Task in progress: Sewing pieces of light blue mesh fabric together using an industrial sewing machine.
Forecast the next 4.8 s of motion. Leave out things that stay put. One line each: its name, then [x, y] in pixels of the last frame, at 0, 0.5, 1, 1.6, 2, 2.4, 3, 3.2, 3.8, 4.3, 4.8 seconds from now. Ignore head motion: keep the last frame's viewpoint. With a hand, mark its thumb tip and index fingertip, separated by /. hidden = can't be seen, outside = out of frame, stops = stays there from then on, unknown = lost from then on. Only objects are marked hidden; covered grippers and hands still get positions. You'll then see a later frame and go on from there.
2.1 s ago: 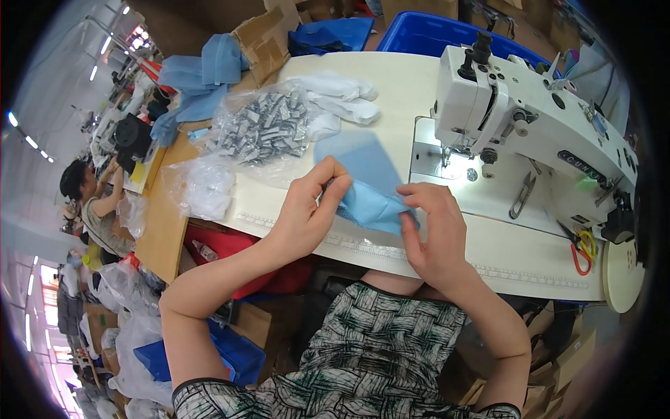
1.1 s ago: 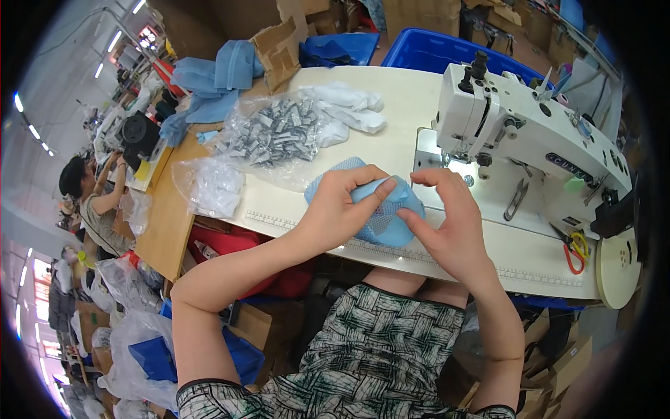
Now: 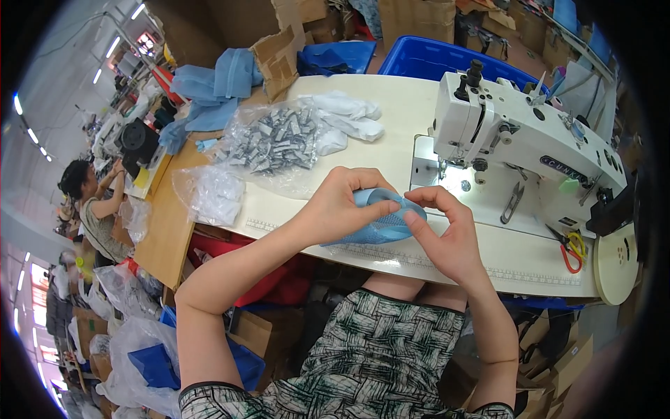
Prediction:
light blue mesh fabric piece: [375, 222] [372, 227] [366, 228] [382, 225] [387, 210] [362, 239] [366, 247] [362, 242] [386, 225] [331, 208] [399, 231]
left hand: [393, 212]/[395, 203] [391, 211]/[394, 206] [395, 215]/[398, 209] [393, 208]/[396, 201] [393, 211]/[400, 193] [369, 227]/[395, 209] [404, 231]/[405, 215] [396, 227]/[397, 212] [379, 214]/[382, 199] [336, 144]/[350, 126] [427, 204]/[429, 194]
right hand: [409, 209]/[408, 208] [412, 216]/[414, 206] [414, 227]/[412, 209] [408, 213]/[407, 204] [418, 207]/[418, 195] [428, 216]/[423, 212] [422, 244]/[418, 233] [422, 239]/[415, 230] [400, 223]/[404, 211] [335, 231]/[316, 212] [433, 251]/[441, 229]

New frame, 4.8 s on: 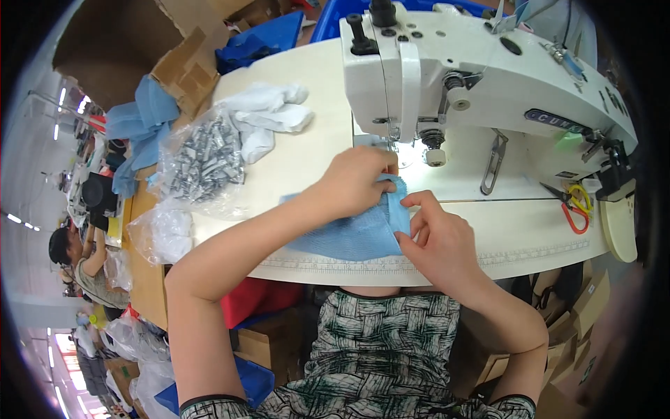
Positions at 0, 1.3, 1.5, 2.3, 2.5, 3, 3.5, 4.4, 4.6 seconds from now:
light blue mesh fabric piece: [358, 228] [315, 186] [311, 188] [303, 179] [309, 171] [317, 167] [321, 171] stops
left hand: [387, 188]/[388, 174] [380, 211]/[377, 205] [381, 212]/[379, 201] [379, 187]/[373, 178] [387, 181]/[380, 168] [387, 186]/[385, 172] [386, 189]/[392, 169] [390, 185]/[393, 169] [390, 183]/[392, 169]
right hand: [404, 243]/[409, 215] [404, 233]/[395, 201] [404, 233]/[397, 200] [408, 208]/[398, 182] [418, 198]/[410, 174] [417, 199]/[408, 178] [422, 205]/[407, 170] [425, 199]/[412, 170] [425, 199]/[412, 171]

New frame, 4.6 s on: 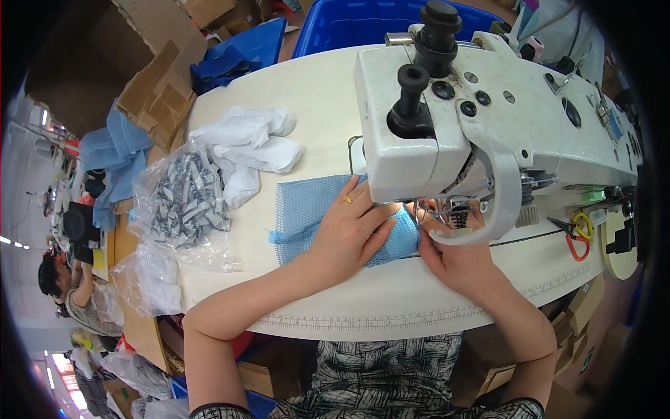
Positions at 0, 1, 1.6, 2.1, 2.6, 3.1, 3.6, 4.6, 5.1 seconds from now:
left hand: [391, 229]/[393, 213] [398, 226]/[391, 225] [399, 202]/[383, 205] [408, 212]/[390, 209] [404, 208]/[388, 203] [398, 215]/[391, 206] [400, 239]/[392, 235] [395, 237]/[392, 225] [392, 229]/[390, 218]
right hand: [426, 239]/[412, 210] [421, 263]/[409, 255] [417, 269]/[401, 252] [420, 262]/[412, 242] [412, 260]/[409, 250] [421, 254]/[417, 243] [420, 260]/[412, 242] [437, 259]/[429, 253] [431, 255]/[421, 243]

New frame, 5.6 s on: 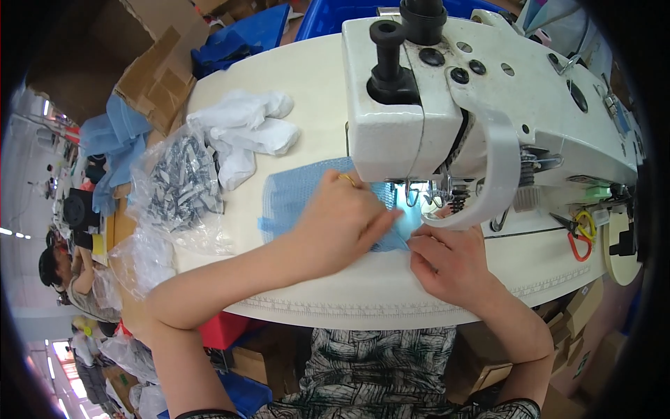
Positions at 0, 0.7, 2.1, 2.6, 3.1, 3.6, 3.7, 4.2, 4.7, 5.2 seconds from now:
left hand: [395, 229]/[371, 230] [397, 208]/[383, 198] [396, 226]/[383, 236] [392, 231]/[393, 211] [396, 234]/[395, 213] [392, 234]/[393, 217] [391, 230]/[390, 215] [386, 221]/[384, 209] [392, 257]/[388, 243] [393, 224]/[370, 223]
right hand: [420, 255]/[414, 245] [409, 259]/[409, 252] [418, 243]/[413, 225] [433, 230]/[415, 206] [444, 230]/[417, 200] [437, 230]/[413, 202] [435, 230]/[413, 202] [435, 232]/[435, 211] [423, 248]/[412, 233] [412, 258]/[406, 248]

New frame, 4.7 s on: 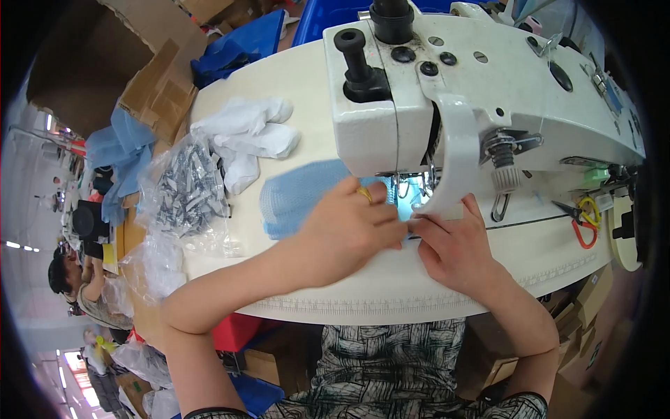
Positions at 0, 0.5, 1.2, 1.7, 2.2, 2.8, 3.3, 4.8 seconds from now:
left hand: [394, 253]/[389, 239] [393, 220]/[371, 221] [397, 211]/[382, 219] [395, 213]/[381, 220] [399, 222]/[391, 225] [392, 222]/[395, 213] [390, 229]/[391, 219] [381, 216]/[372, 223]
right hand: [425, 242]/[412, 228] [415, 253]/[408, 243] [420, 247]/[408, 233] [428, 238]/[412, 216] [423, 240]/[407, 221] [439, 235]/[413, 204] [440, 233]/[409, 211] [408, 255]/[400, 243]

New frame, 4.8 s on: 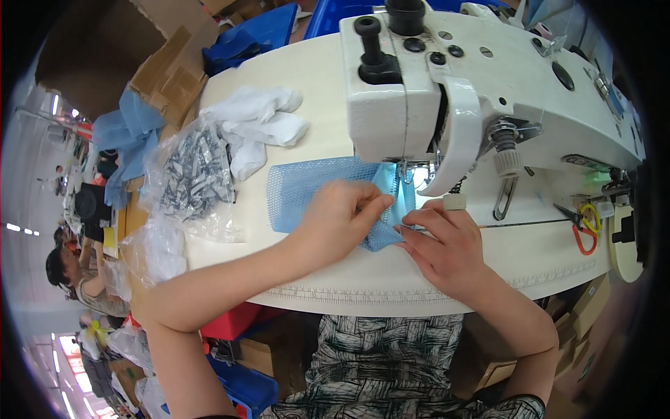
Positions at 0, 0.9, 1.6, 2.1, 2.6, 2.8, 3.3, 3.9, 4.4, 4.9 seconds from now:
light blue mesh fabric piece: [314, 186] [322, 185] [313, 184] [319, 185] [317, 189] [318, 190] [317, 181] [337, 189] [319, 187] [325, 183]
left hand: [386, 207]/[377, 213] [404, 213]/[383, 224] [391, 214]/[397, 198] [395, 217]/[396, 204] [389, 216]/[399, 200] [393, 218]/[400, 204] [392, 211]/[396, 190] [383, 264]/[393, 251] [407, 195]/[392, 202] [407, 204]/[390, 219]
right hand: [410, 248]/[403, 235] [425, 236]/[415, 206] [423, 241]/[409, 205] [430, 230]/[413, 198] [425, 239]/[411, 214] [428, 237]/[415, 216] [430, 226]/[415, 200] [419, 245]/[409, 227] [404, 240]/[405, 234] [415, 243]/[409, 228]

